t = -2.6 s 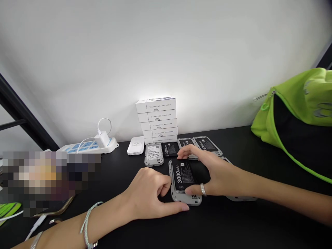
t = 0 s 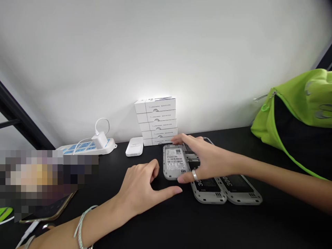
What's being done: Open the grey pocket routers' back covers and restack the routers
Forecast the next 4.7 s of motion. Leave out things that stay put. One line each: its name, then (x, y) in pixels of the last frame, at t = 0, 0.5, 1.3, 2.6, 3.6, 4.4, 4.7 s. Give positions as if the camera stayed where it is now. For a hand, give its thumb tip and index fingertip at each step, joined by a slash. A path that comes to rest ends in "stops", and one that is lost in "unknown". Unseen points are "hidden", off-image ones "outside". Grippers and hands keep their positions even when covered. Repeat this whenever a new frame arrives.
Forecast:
grey pocket router: (206, 185) (206, 185) (206, 185) (206, 185) (206, 185) (180, 186) (176, 185)
grey pocket router: (175, 162) (177, 180) (178, 181) (176, 176) (210, 142) stops
black 3000mAh battery: (206, 183) (206, 183) (206, 183) (206, 183) (206, 183) (180, 182) (175, 179)
black 3000mAh battery: (170, 150) (170, 150) (169, 150) (175, 174) (209, 141) stops
left hand: (181, 190)/(153, 182) (184, 212)/(155, 189) (182, 206)/(155, 190) (177, 192)/(156, 189) (167, 170)/(152, 185) (186, 224)/(168, 171) (179, 208)/(162, 164)
right hand: (177, 181)/(170, 143) (177, 158)/(171, 146) (177, 160)/(164, 138) (180, 212)/(167, 174) (206, 169)/(192, 143) (184, 209)/(183, 176) (166, 182)/(173, 163)

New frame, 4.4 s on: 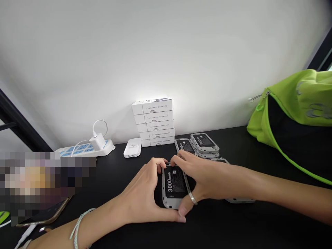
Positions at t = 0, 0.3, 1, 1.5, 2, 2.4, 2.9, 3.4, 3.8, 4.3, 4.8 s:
grey pocket router: (176, 185) (173, 185) (152, 159) (152, 155) stops
grey pocket router: (184, 147) (184, 147) hidden hidden (185, 148) (185, 148) (180, 183) (182, 191) (165, 162) (154, 155) (151, 153)
black 3000mAh battery: (176, 182) (172, 179) (168, 159) (168, 151) stops
black 3000mAh battery: (184, 145) (184, 145) hidden hidden (185, 146) (185, 146) (179, 179) (180, 186) (170, 149) (169, 148) (167, 148)
left hand: (183, 223)/(165, 171) (176, 207)/(159, 164) (156, 167)/(154, 155) (153, 163)/(155, 150) (126, 144)/(125, 141) (128, 145)/(126, 142) (181, 209)/(173, 168) (182, 222)/(172, 164) (169, 181)/(155, 145) (154, 162)/(157, 148) (152, 161)/(154, 144)
right hand: (181, 208)/(180, 176) (163, 182)/(170, 163) (172, 170)/(167, 151) (169, 160)/(169, 151) (195, 162)/(180, 133) (193, 163)/(181, 138) (191, 208)/(177, 170) (170, 188)/(178, 169) (173, 151)/(176, 136) (169, 159)/(165, 145) (205, 158)/(190, 134)

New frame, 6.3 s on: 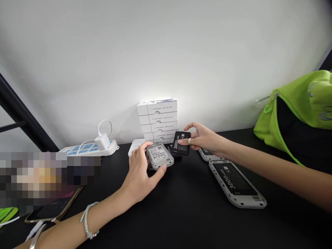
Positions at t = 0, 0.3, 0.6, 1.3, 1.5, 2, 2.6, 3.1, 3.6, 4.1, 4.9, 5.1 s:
grey pocket router: (209, 155) (209, 155) (209, 155) (199, 145) (190, 181) (187, 199) (157, 149) (156, 147) stops
grey pocket router: (237, 183) (237, 183) (237, 183) (237, 183) (237, 183) (237, 183) (237, 183) (237, 183) (237, 183) (189, 195) (163, 156) (155, 145)
black 3000mAh battery: (182, 142) (176, 148) (172, 149) (172, 149) (172, 149) (172, 149) hidden hidden hidden hidden hidden hidden
black 3000mAh battery: hidden hidden hidden (200, 142) (191, 176) (186, 196) (176, 146) (172, 147) stops
black 3000mAh battery: (234, 179) (234, 179) (234, 179) (234, 179) (234, 179) (234, 179) (234, 179) (234, 179) (234, 179) (188, 190) (181, 139) (180, 142)
left hand: (162, 164)/(152, 146) (155, 158)/(155, 149) (158, 158)/(153, 147) (171, 177)/(168, 149) (195, 228)/(176, 159) (191, 229)/(176, 159) (159, 158)/(157, 144) (157, 155)/(154, 140) (157, 157)/(154, 139) outside/(182, 163) (173, 173)/(157, 138) (160, 155)/(157, 140)
right hand: (176, 144)/(184, 131) (170, 150)/(178, 136) (177, 154)/(182, 140) (194, 160)/(193, 138) (189, 206)/(184, 166) (169, 187)/(183, 173) (175, 143)/(183, 134) (174, 158)/(179, 143) (219, 195)/(195, 156) (198, 230)/(181, 178) (181, 143)/(189, 126) (177, 140)/(187, 130)

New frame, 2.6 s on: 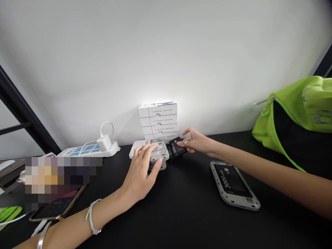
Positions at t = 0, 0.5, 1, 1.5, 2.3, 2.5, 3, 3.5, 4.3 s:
grey pocket router: (234, 185) (234, 185) (234, 185) (189, 194) (165, 157) (156, 146) stops
black 3000mAh battery: (232, 181) (232, 181) (232, 181) (188, 189) (181, 141) (180, 144) (173, 146) (172, 147) hidden
left hand: (160, 159)/(158, 145) (158, 157)/(156, 142) (158, 158)/(155, 141) (203, 247)/(183, 164) (174, 174)/(159, 140) (161, 156)/(158, 141) (168, 177)/(172, 170) (174, 186)/(160, 192) (173, 186)/(160, 193)
right hand: (176, 144)/(183, 136) (174, 159)/(180, 144) (218, 195)/(195, 158) (198, 228)/(182, 178) (182, 144)/(189, 129) (177, 141)/(188, 132) (174, 143)/(187, 140) (187, 178)/(203, 185) (161, 143)/(167, 138)

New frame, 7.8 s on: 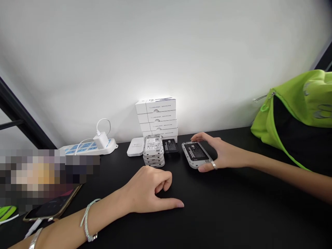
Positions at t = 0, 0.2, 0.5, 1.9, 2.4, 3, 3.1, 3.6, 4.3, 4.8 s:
grey pocket router: (153, 145) (153, 145) (153, 145) (182, 183) (182, 182) (183, 182) (183, 182) (183, 183) (194, 163) (211, 147)
grey pocket router: (197, 154) (191, 150) (188, 149) hidden (190, 149) stops
black 3000mAh battery: (170, 145) (170, 145) (170, 145) (170, 145) (172, 147) (181, 172) (181, 174) (182, 179) (194, 159) (210, 144)
black 3000mAh battery: (196, 151) (190, 148) (187, 146) hidden hidden hidden hidden (190, 146) stops
left hand: (184, 207)/(162, 193) (183, 207)/(162, 193) (184, 207)/(162, 192) (185, 215)/(156, 194) (183, 210)/(157, 195) (183, 210)/(157, 195) (183, 210)/(157, 195) (183, 209)/(158, 195) (176, 189)/(158, 194) (176, 190)/(158, 194)
right hand: (199, 170)/(192, 142) (193, 162)/(188, 140) (188, 155)/(185, 134) (181, 161)/(183, 155) (172, 158)/(171, 142) (189, 188)/(181, 157) (189, 193)/(179, 161) (188, 219)/(173, 176) (199, 189)/(183, 148) (215, 160)/(200, 139)

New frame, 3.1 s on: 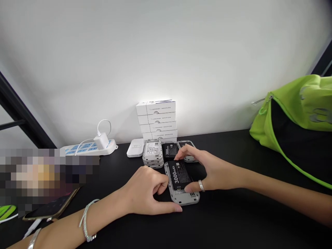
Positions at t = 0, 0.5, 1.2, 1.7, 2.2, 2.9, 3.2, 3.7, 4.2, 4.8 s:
grey pocket router: (153, 150) (153, 150) (153, 150) (153, 150) (153, 150) (155, 154) (178, 162) (186, 183) stops
grey pocket router: (182, 183) (182, 184) (192, 164) (210, 149) (206, 148) (206, 142) stops
black 3000mAh battery: (171, 149) (171, 149) (171, 149) (171, 149) (171, 149) (171, 149) (171, 149) (171, 149) (173, 149) (179, 159)
black 3000mAh battery: (180, 175) (181, 180) (192, 161) (209, 146) (205, 146) stops
left hand: (182, 211)/(156, 195) (181, 210)/(157, 195) (175, 190)/(157, 195) (175, 191)/(157, 195) (174, 193)/(156, 196) (174, 193)/(156, 196) (177, 195)/(156, 195) (181, 206)/(157, 195) stops
right hand: (188, 194)/(179, 162) (186, 219)/(172, 177) (198, 190)/(182, 149) (214, 161)/(199, 141) (199, 157)/(191, 137) (156, 169)/(153, 141) (181, 184)/(175, 147) (195, 211)/(181, 168) (172, 159)/(172, 145) (181, 176)/(177, 146)

